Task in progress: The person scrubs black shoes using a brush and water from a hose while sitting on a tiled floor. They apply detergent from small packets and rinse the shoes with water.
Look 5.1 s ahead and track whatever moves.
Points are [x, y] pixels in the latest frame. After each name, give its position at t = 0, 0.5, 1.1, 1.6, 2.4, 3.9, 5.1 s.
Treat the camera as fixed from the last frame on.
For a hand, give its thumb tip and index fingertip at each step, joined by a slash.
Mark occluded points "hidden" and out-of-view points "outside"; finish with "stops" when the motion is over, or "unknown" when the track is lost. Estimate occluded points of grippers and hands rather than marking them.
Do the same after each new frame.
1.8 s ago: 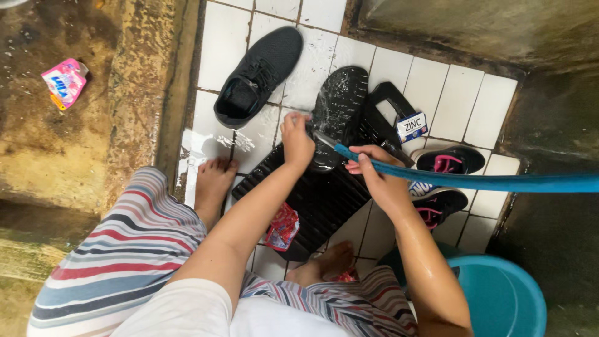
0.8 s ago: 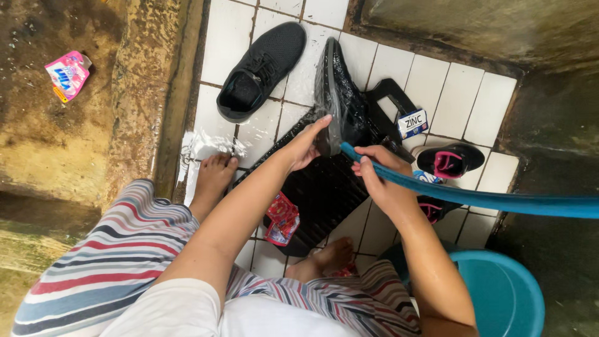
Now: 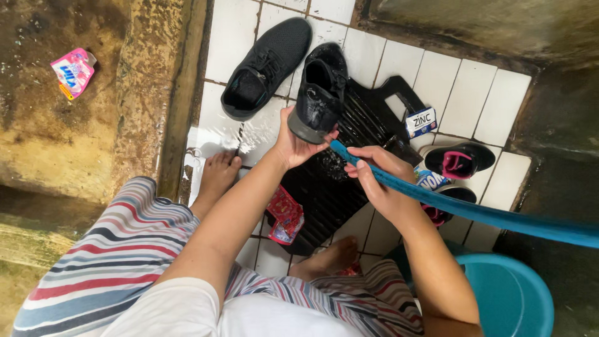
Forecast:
black lace-up sneaker: [320, 92] [316, 97] outside outside outside outside outside
blue water hose: [459, 208] [466, 182] [434, 159] [394, 143] [350, 107] [358, 72] [381, 85]
left hand: [293, 103]/[330, 113] [288, 101]/[316, 119] [239, 16]/outside [208, 38]/outside [209, 51]/outside [214, 63]/outside [164, 27]/[192, 35]
right hand: [361, 160]/[351, 150] [367, 141]/[363, 131] [301, 113]/[297, 100] [274, 83]/[267, 68] [218, 41]/[216, 31] [204, 9]/[205, 3] [232, 9]/outside

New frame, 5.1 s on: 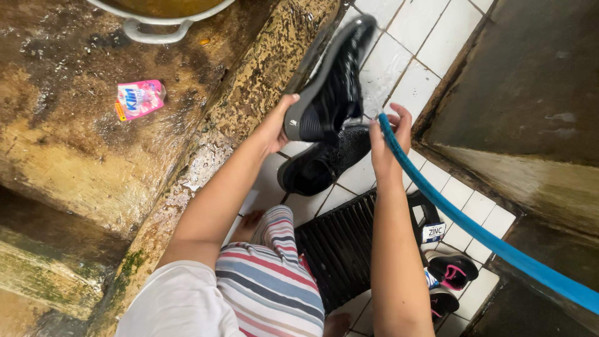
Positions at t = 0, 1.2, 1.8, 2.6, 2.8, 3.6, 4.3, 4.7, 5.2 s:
black lace-up sneaker: [332, 82] [288, 96] [313, 99] stops
black lace-up sneaker: [323, 163] [323, 163] [350, 142] [392, 210] [396, 213] [395, 214] [391, 219] stops
blue water hose: [468, 226] [436, 225] [460, 296] outside [499, 320] [499, 260] stops
red detergent sachet: [301, 268] [301, 268] [301, 268] [301, 268] [301, 268] [301, 268] [301, 268] [301, 268] [309, 281]
left hand: [299, 98]/[307, 104] [253, 57]/[246, 76] [350, 177]/[335, 170] [378, 245]/[368, 237] [390, 238]/[378, 240] [388, 232]/[373, 239] [383, 233]/[366, 237] [383, 263]/[374, 257] [311, 275]/[319, 270]
right hand: [374, 121]/[388, 112] [327, 125]/[329, 107] [369, 198]/[372, 183] [403, 275]/[409, 260] [416, 259]/[425, 246] [397, 263]/[401, 260] [492, 270]/[490, 274] [436, 277]/[440, 274] [333, 281]/[335, 275]

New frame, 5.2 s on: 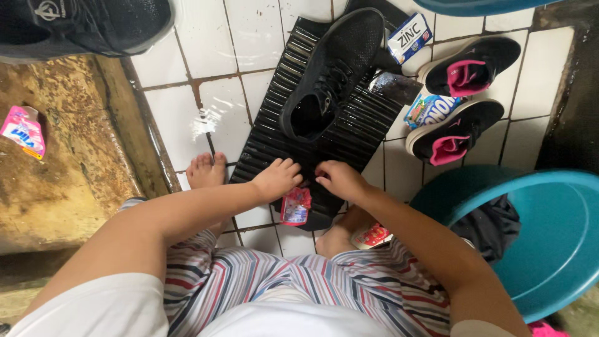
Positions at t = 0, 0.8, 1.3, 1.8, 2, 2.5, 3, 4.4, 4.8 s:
black lace-up sneaker: [333, 74] [333, 74] [333, 74] [333, 74] [333, 74] [333, 74] [333, 74] [333, 59] [338, 63]
blue water hose: [477, 6] [477, 6] [477, 6] [477, 6] [477, 6] [477, 6] [477, 6] [548, 84] [562, 104]
red detergent sachet: [293, 194] [322, 132] [320, 131] [289, 133] [298, 140] [296, 144] [313, 160] [314, 180] [314, 180]
left hand: [292, 187]/[297, 177] [310, 163]/[314, 156] [311, 148]/[312, 161] [310, 145]/[314, 158] [310, 154]/[316, 159] [314, 158]/[309, 165] [327, 171]/[321, 188] [336, 77]/[331, 80] [325, 56]/[320, 61]
right hand: [318, 179]/[319, 172] [313, 164]/[311, 162] [313, 149]/[309, 154] [317, 156]/[306, 127] [307, 150]/[306, 135] [302, 135]/[301, 148] [313, 145]/[313, 154] [382, 150]/[381, 143] [400, 150]/[392, 140]

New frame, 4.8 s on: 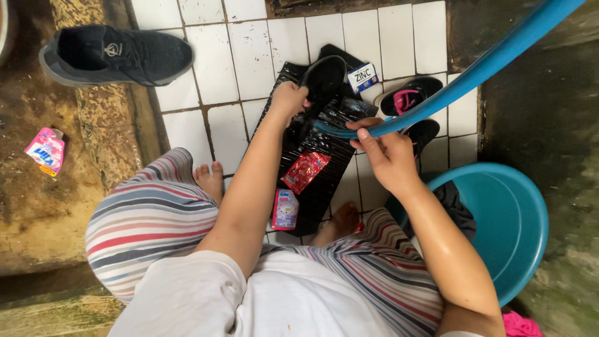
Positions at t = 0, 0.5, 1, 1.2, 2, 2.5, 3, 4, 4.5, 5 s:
black lace-up sneaker: [314, 94] [311, 98] [308, 97] [302, 96] [324, 90] [313, 89] [310, 87] [303, 94] [308, 88] [307, 96]
blue water hose: [454, 91] [447, 86] [439, 86] [431, 91] [419, 98] [424, 100] [425, 101] [422, 115] stops
left hand: [305, 89]/[301, 93] [301, 88]/[304, 89] [295, 88]/[301, 77] [285, 79]/[280, 63] [322, 78]/[326, 67] [298, 113]/[295, 116] [299, 124]/[297, 123] [315, 206]/[317, 195] [296, 126]/[299, 122] [271, 198]/[270, 192]
right hand: [361, 130]/[356, 126] [351, 131]/[343, 128] [346, 134]/[340, 132] [346, 135]/[342, 131] [351, 129]/[347, 124] [344, 132]/[338, 127] [346, 133]/[340, 128] [348, 144]/[342, 135] [344, 148]/[338, 141] [341, 150]/[333, 144]

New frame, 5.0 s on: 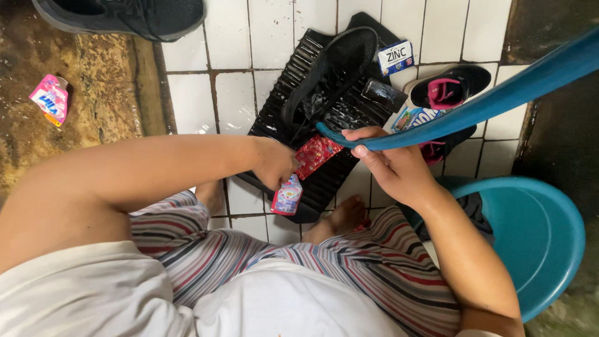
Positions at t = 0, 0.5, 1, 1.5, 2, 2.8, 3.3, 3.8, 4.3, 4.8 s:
black lace-up sneaker: [329, 81] [329, 81] [340, 78] [356, 66] [356, 58] [356, 44] [357, 35] [352, 44] [351, 43] [345, 48]
blue water hose: [463, 117] [471, 112] [559, 65] [504, 42] outside stops
left hand: [278, 185]/[277, 178] [265, 116]/[267, 106] [326, 100]/[328, 93] [350, 90]/[351, 81] [359, 89]/[360, 79] [358, 97]/[356, 89] [352, 97]/[353, 89] [349, 102]/[350, 95] [348, 106]/[348, 98] [350, 108]/[349, 101]
right hand: [359, 148]/[351, 139] [363, 142]/[356, 132] [339, 148]/[341, 135] [339, 121]/[346, 105] [407, 104]/[417, 96] [327, 79]/[343, 74] [339, 95]/[357, 89] [333, 125]/[332, 115] [339, 145]/[336, 138] [320, 104]/[317, 96]

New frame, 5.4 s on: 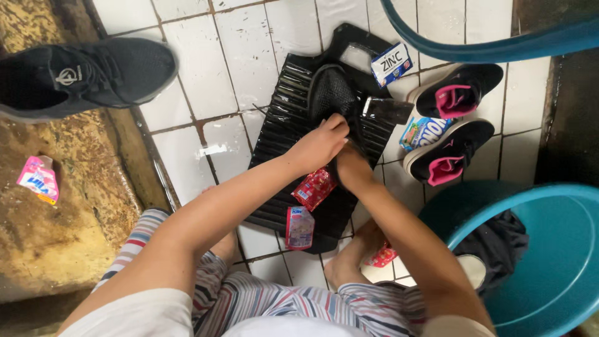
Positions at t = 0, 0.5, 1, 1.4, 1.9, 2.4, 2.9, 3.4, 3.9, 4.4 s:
black lace-up sneaker: [335, 112] [347, 94] [332, 82] [308, 80] [316, 100] [314, 93] [319, 96] [325, 92] [337, 104] [354, 112]
dark scrub brush: [388, 110] [388, 110] [377, 91] [323, 138] [344, 88] [323, 117] [314, 178] [321, 150] [400, 121] [412, 115]
left hand: [344, 145]/[347, 135] [349, 131]/[351, 122] [341, 152]/[323, 127] [293, 133]/[295, 131] [292, 149]/[295, 147] [288, 146]/[291, 140] [292, 147]/[293, 141] [303, 151]/[303, 146] [341, 114]/[351, 109] [382, 124]/[386, 118]
right hand: [339, 154]/[333, 146] [319, 178]/[320, 168] [369, 106]/[390, 77] [328, 138]/[319, 122] [331, 109]/[321, 87] [325, 117]/[310, 99] [311, 183]/[288, 173] [321, 175]/[306, 161] [408, 119]/[399, 89] [405, 150]/[425, 121]

